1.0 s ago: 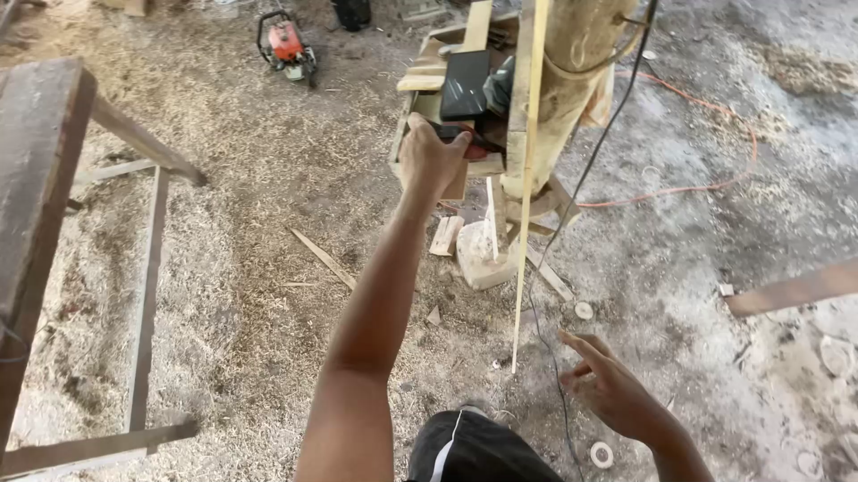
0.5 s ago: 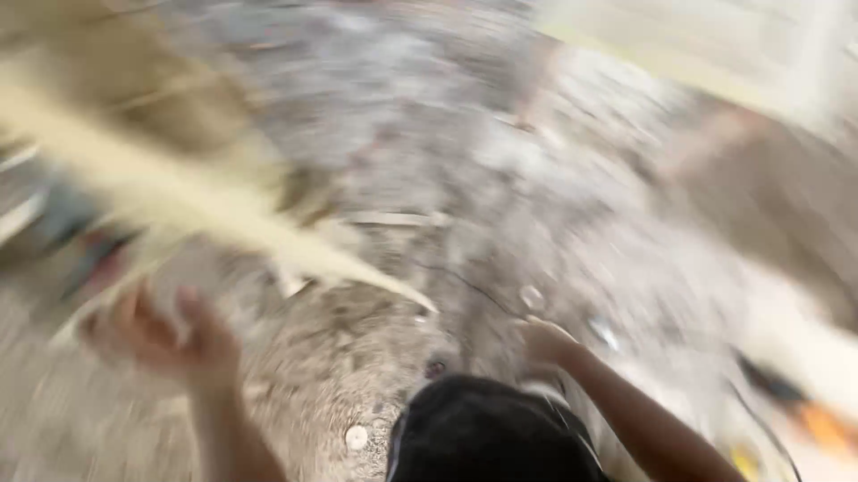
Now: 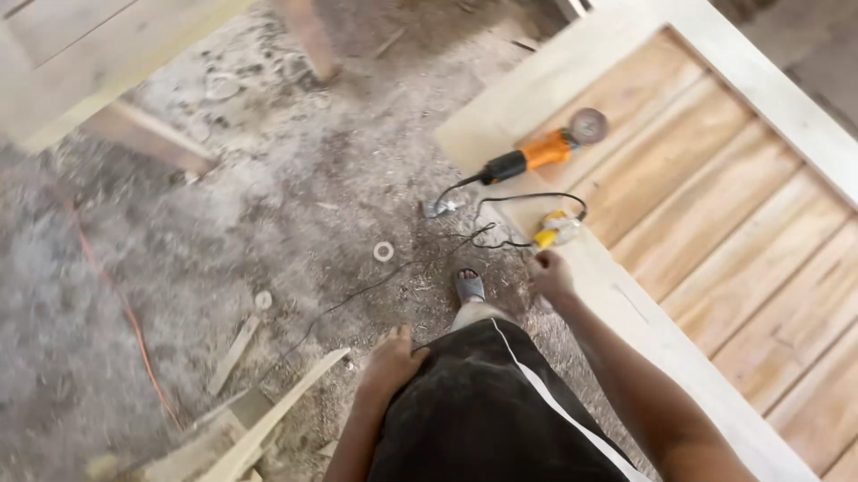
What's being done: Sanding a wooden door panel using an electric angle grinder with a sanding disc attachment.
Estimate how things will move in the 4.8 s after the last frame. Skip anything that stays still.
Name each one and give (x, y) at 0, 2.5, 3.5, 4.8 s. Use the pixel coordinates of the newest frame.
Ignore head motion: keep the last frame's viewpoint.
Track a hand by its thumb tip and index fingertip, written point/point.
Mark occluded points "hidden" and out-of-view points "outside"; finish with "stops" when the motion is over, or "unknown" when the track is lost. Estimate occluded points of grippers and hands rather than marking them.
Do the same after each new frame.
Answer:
orange and grey angle grinder: (544, 149) hidden (516, 166) (520, 165)
black power cord: (516, 198) (516, 198) (526, 179) (527, 172)
left hand: (426, 347)/(406, 328) (555, 298)/(552, 275) (503, 224)/(492, 231) (500, 227)/(494, 225)
right hand: (531, 260)/(532, 261) (536, 177)/(530, 189) (517, 180)/(532, 164) (531, 182)/(537, 163)

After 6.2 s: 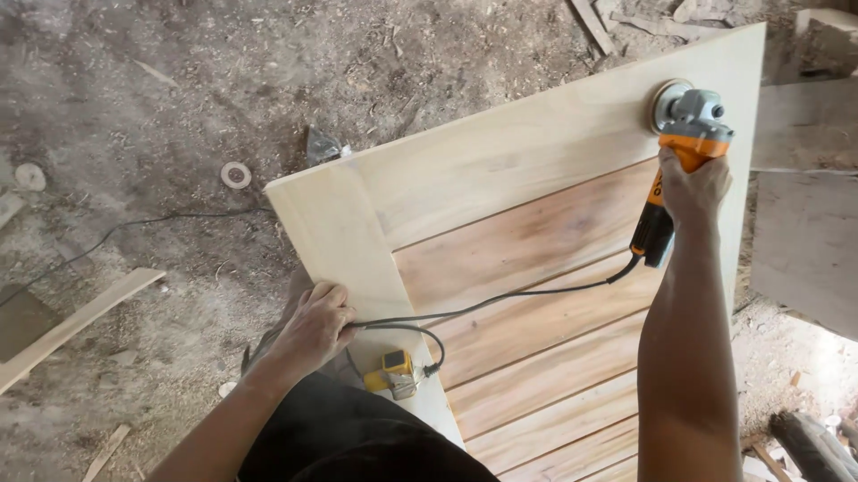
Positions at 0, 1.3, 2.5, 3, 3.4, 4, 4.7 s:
orange and grey angle grinder: (693, 139) (549, 134) (456, 187) (463, 230) (459, 248) (574, 203) (717, 122)
yellow taped power socket: (395, 374) (395, 374) (395, 374) (395, 374) (415, 367) (414, 361) (427, 354)
black power cord: (436, 316) (442, 325) (397, 353) (413, 375) (420, 348) (454, 374) (496, 351)
left hand: (356, 334)/(354, 322) (341, 339)/(344, 323) (345, 350)/(337, 339) (376, 384)/(360, 358) (411, 408)/(400, 358) (406, 389)/(409, 340) (420, 365)/(415, 303)
right hand: (667, 151)/(696, 152) (533, 162)/(568, 140) (439, 214)/(479, 184) (451, 255)/(484, 227) (445, 273)/(481, 247) (555, 227)/(592, 205) (687, 130)/(696, 141)

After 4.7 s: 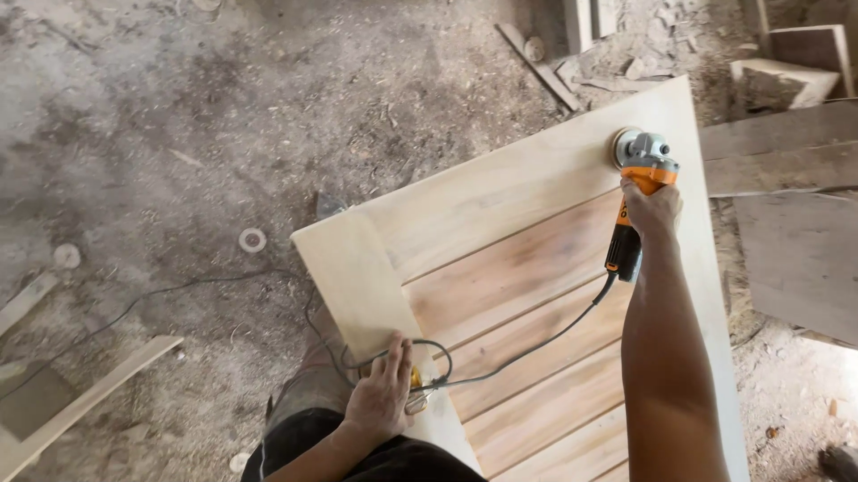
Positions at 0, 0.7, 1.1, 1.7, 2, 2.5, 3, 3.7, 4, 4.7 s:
orange and grey angle grinder: (646, 174) (439, 234) (499, 279) (466, 469) (502, 407) (434, 275) (404, 261) (396, 268) (408, 311) (436, 310)
yellow taped power socket: (414, 390) (398, 384) (303, 340) (319, 271) (309, 223) (291, 179) stops
black power cord: (476, 379) (434, 391) (369, 399) (322, 344) (317, 348) (299, 292) stops
left hand: (409, 405)/(402, 340) (395, 404)/(386, 349) (309, 354)/(304, 283) (318, 293)/(320, 212) (302, 271)/(302, 211) (425, 313)/(420, 299) (400, 271)/(415, 276) (390, 274)/(403, 279) (404, 316)/(416, 320) (440, 325)/(451, 332)
right hand: (623, 182)/(635, 191) (434, 260)/(461, 241) (468, 294)/(495, 287) (444, 466)/(455, 457) (484, 412)/(500, 411) (417, 296)/(457, 283) (389, 286)/(425, 271) (388, 289)/(419, 274) (400, 331)/(432, 313) (434, 333)/(455, 308)

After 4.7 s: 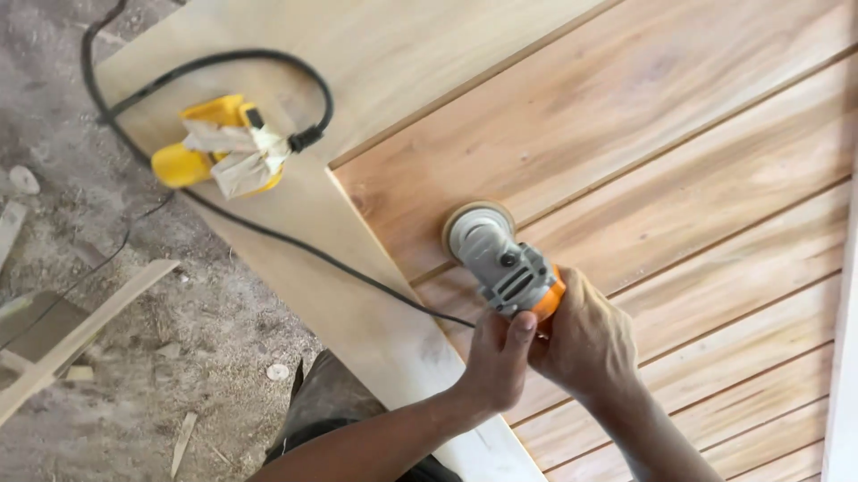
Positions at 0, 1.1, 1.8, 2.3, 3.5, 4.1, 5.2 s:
orange and grey angle grinder: (516, 281) outside outside outside (530, 198) (657, 136) outside
left hand: (527, 314)/(541, 306) outside/(847, 174) outside outside (536, 221)/(545, 208) (676, 156)/(666, 164) outside
right hand: (517, 314)/(546, 274) (854, 173)/outside outside outside (537, 230)/(569, 190) (653, 173)/(690, 146) outside

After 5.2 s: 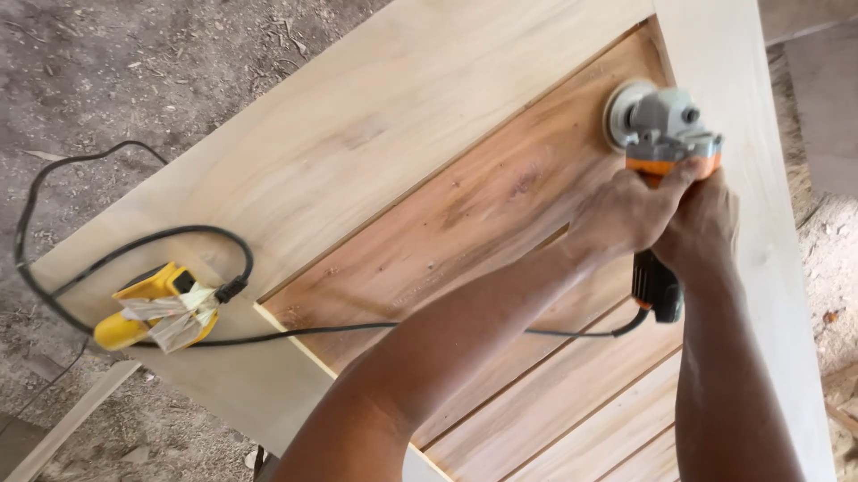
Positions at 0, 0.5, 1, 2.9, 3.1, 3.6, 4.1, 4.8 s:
orange and grey angle grinder: (668, 150) (479, 224) (355, 279) (445, 294) (423, 347) (508, 427) (367, 432) (362, 475)
black power cord: (315, 329) (310, 306) (299, 290) (216, 351) (282, 352) (397, 353) (548, 446) (548, 446)
left hand: (697, 160)/(671, 188) (432, 386)/(420, 362) (385, 398)/(378, 381) outside unknown
right hand: (635, 187)/(680, 175) (455, 256)/(504, 230) (355, 314)/(391, 280) (444, 324)/(480, 283) (430, 391)/(450, 338) (483, 458)/(513, 417) (356, 473)/(400, 438) outside/(400, 469)

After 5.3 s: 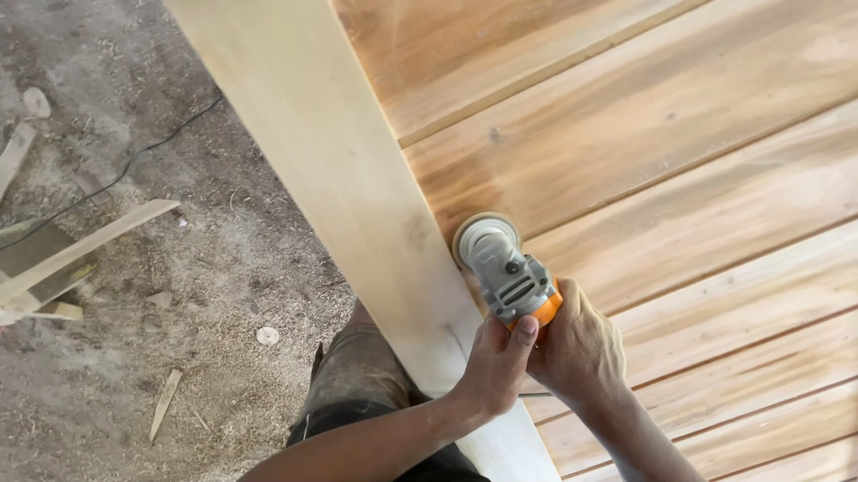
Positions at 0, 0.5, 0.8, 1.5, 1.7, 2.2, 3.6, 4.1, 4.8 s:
orange and grey angle grinder: (520, 292) (639, 261) (732, 236) outside outside outside outside outside (568, 276)
left hand: (532, 317)/(540, 303) (664, 288)/(657, 268) (772, 260)/(738, 243) outside outside outside outside outside (576, 309)/(580, 288)
right hand: (515, 320)/(554, 289) (628, 288)/(669, 262) (713, 265)/(755, 245) outside outside outside (857, 198)/outside (853, 226)/outside (587, 300)/(617, 274)

